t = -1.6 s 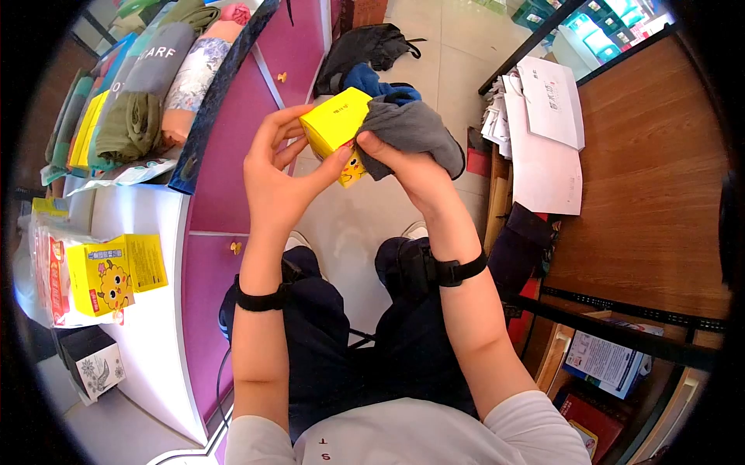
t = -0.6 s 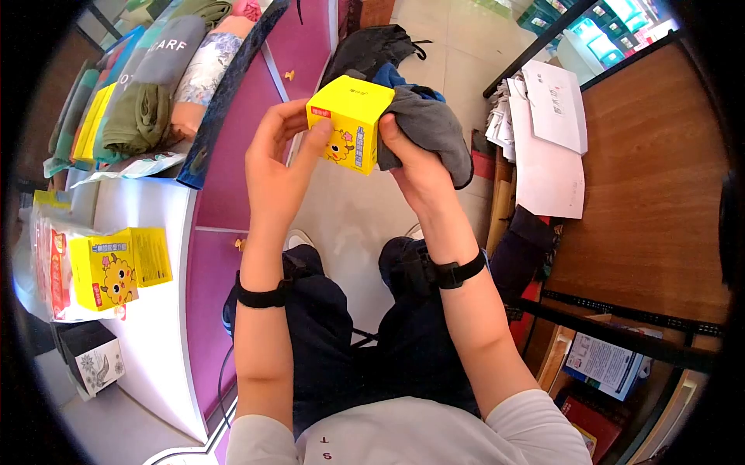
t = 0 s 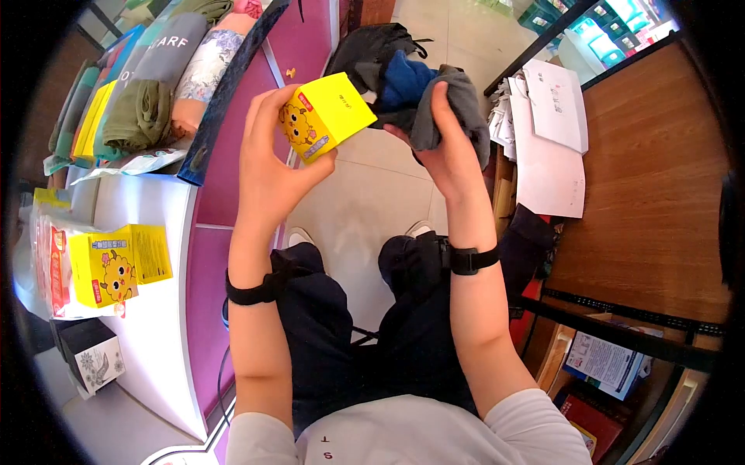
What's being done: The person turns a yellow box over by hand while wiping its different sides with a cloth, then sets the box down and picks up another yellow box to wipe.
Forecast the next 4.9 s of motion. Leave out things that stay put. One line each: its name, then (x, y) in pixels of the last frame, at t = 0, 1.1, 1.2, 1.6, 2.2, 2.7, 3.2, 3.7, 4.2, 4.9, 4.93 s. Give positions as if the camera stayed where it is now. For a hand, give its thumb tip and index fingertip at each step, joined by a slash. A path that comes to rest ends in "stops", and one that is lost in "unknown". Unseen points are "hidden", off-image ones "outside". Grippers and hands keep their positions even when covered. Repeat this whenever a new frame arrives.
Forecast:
yellow cartoon box: (326, 115) (353, 138) (352, 132) (352, 146) (357, 145) (347, 128) (361, 126) (334, 100) (353, 114) (353, 126) (352, 128)
gray and blue cloth: (428, 102) (428, 113) (432, 111) (410, 125) (426, 118) (435, 109) (418, 121) (420, 108) (431, 114) (426, 113) (421, 112)
left hand: (325, 144)/(300, 89) (358, 168)/(342, 105) (357, 164)/(340, 101) (362, 169)/(359, 109) (361, 174)/(358, 112) (343, 162)/(319, 94) (357, 165)/(332, 95) (320, 127)/(303, 96) (333, 122)/(355, 124) (324, 113)/(345, 128) (324, 113)/(344, 130)
right hand: (437, 83)/(420, 76) (391, 95)/(383, 95) (401, 93)/(392, 92) (368, 129)/(363, 116) (388, 99)/(381, 99) (424, 86)/(409, 82) (397, 96)/(371, 98) (424, 86)/(404, 82) (389, 102)/(389, 88) (384, 109)/(386, 93) (383, 109)/(383, 95)

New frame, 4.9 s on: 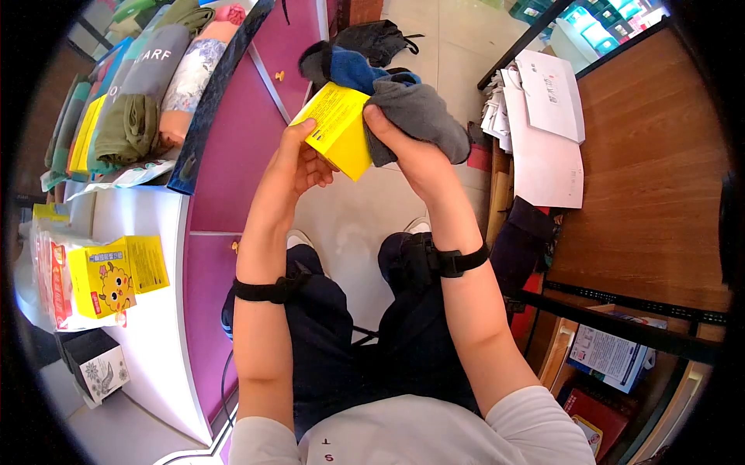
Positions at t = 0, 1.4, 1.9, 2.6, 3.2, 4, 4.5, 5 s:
yellow cartoon box: (336, 129) (316, 134) (272, 107) (313, 105) (305, 99) (314, 101) (339, 113) (299, 120)
gray and blue cloth: (405, 109) (398, 119) (384, 106) (398, 130) (380, 123) (402, 115) (417, 113) (407, 129)
left hand: (306, 116)/(330, 131) (277, 116)/(320, 133) (236, 110)/(295, 98) (274, 108)/(311, 108) (295, 107)/(319, 105) (275, 109)/(316, 113) (308, 123)/(309, 113) (277, 110)/(279, 111)
right hand: (365, 109)/(367, 93) (349, 117)/(349, 104) (375, 130)/(356, 95) (350, 114)/(350, 103) (320, 129)/(323, 108) (377, 99)/(363, 92) (367, 111)/(371, 92) (339, 131)/(355, 110)

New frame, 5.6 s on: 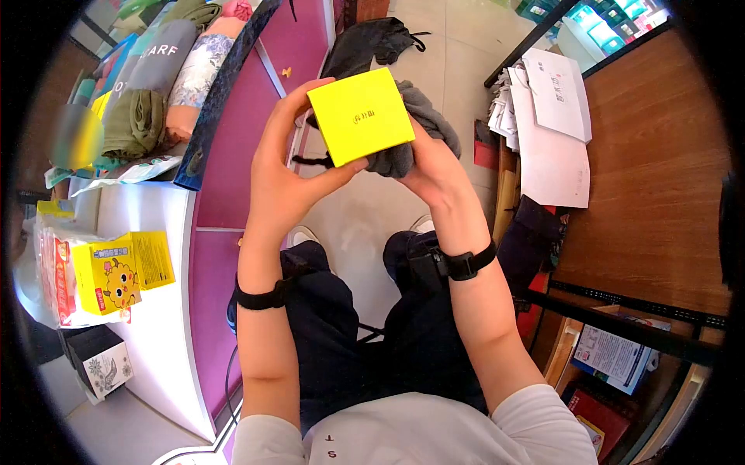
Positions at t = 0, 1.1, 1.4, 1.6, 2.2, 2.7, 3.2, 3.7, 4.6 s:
yellow cartoon box: (360, 116) (103, 401) (132, 360) (143, 323) stops
yellow cartoon box: (83, 149) (83, 149) (83, 149) (83, 149) (83, 149) (88, 152) (88, 152) (89, 155) (176, 108)
gray and blue cloth: (421, 126) (398, 125) (395, 125) (394, 126) (376, 138) (382, 130) (388, 128) (394, 126) (382, 134)
right hand: (402, 94)/(370, 97) (370, 101)/(362, 102) (362, 108)/(359, 114) (361, 111)/(359, 116) (339, 132)/(351, 130) (346, 124)/(354, 122) (353, 123)/(357, 121) (361, 119)/(360, 120) (406, 86)/(355, 107)

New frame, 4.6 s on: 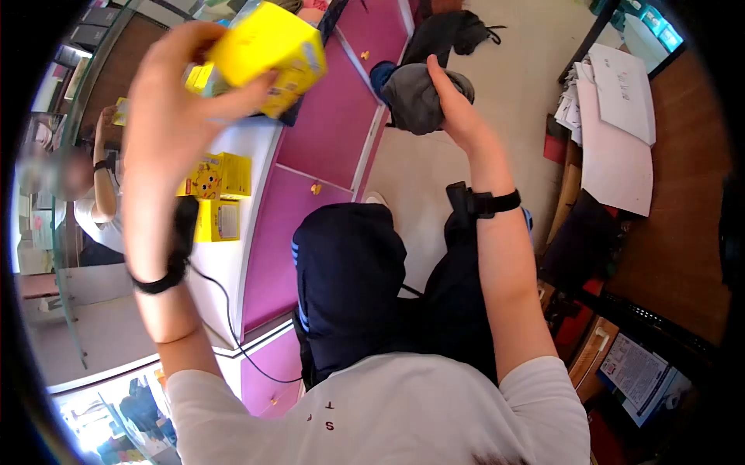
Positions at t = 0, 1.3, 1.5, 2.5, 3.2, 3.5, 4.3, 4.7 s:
yellow cartoon box: (269, 58) (377, 94) (378, 87) (365, 88) (361, 97) (358, 96) (357, 90) (367, 85)
gray and blue cloth: (419, 95) (423, 98) (427, 93) (444, 91) (451, 140) (450, 113) (405, 99) (416, 114)
left hand: (255, 80)/(222, 28) (392, 110)/(367, 72) (389, 109)/(361, 69) (377, 109)/(353, 75) (373, 116)/(352, 81) (370, 115)/(349, 82) (376, 114)/(351, 73) (389, 112)/(358, 68)
right hand: (431, 58)/(400, 76) (398, 81)/(395, 84) (411, 69)/(404, 74) (468, 63)/(441, 72) (430, 149)/(457, 134) (446, 92)/(461, 92) (416, 82)/(412, 64) (419, 70)/(402, 76)

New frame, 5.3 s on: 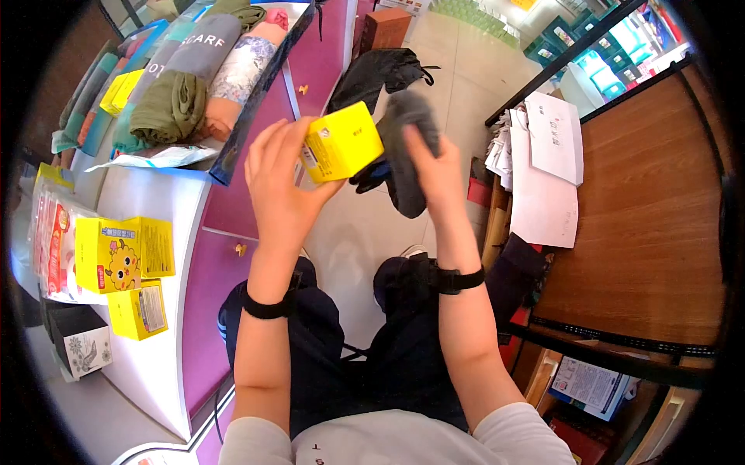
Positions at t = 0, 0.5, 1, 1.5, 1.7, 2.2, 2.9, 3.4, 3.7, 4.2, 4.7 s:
yellow cartoon box: (342, 143) (354, 152) (361, 163) (351, 141) (347, 143) (353, 152) (375, 150) (379, 154) (374, 160) (350, 153) (343, 149)
gray and blue cloth: (404, 151) (387, 161) (399, 175) (427, 145) (380, 169) (401, 156) (392, 198) (386, 218) (405, 210) (387, 159) (392, 158)
left hand: (331, 173)/(314, 120) (351, 177)/(343, 125) (358, 185)/(356, 133) (349, 170)/(325, 117) (348, 171)/(328, 118) (355, 175)/(328, 123) (368, 188)/(333, 122) (375, 195)/(342, 125) (376, 197)/(354, 123) (353, 164)/(329, 142) (350, 165)/(314, 139)
right hand: (407, 127)/(401, 130) (371, 154)/(385, 126) (396, 132)/(399, 125) (450, 129)/(435, 122) (379, 149)/(378, 132) (399, 128)/(398, 122) (400, 137)/(382, 125) (401, 139)/(383, 140) (408, 128)/(377, 125) (380, 137)/(378, 130) (378, 143)/(395, 136)

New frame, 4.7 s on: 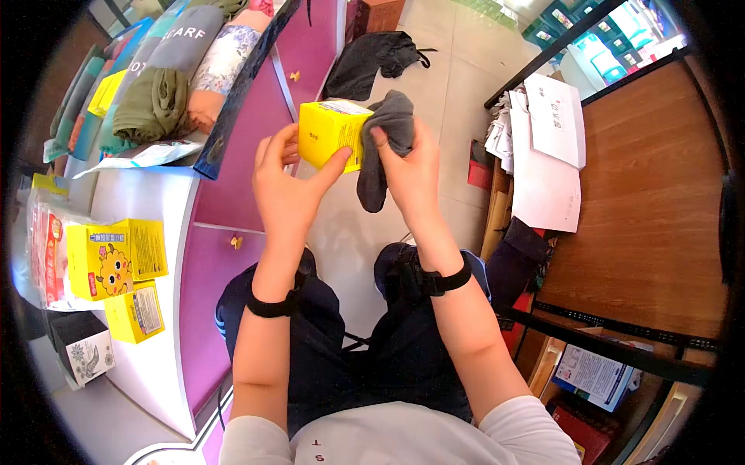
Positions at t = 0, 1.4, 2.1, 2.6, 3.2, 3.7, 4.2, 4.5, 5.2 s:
yellow cartoon box: (333, 135) (339, 125) (357, 169) (362, 174) (353, 132) (348, 136) (352, 145) (337, 132) (356, 149)
gray and blue cloth: (385, 142) (396, 150) (393, 170) (406, 138) (389, 170) (387, 162) (406, 151) (409, 135) (397, 157)
left hand: (340, 152)/(302, 126) (301, 128)/(330, 123) (355, 186)/(345, 131) (353, 203)/(348, 132) (319, 148)/(303, 102) (345, 155)/(327, 108) (335, 150)/(331, 126) (294, 129)/(316, 121) (350, 153)/(339, 116)
right hand: (370, 127)/(388, 119) (404, 108)/(392, 109) (376, 135)/(367, 121) (399, 112)/(391, 113) (400, 121)/(377, 107) (393, 121)/(377, 99) (404, 111)/(406, 95) (428, 109)/(413, 101) (405, 112)/(385, 109)

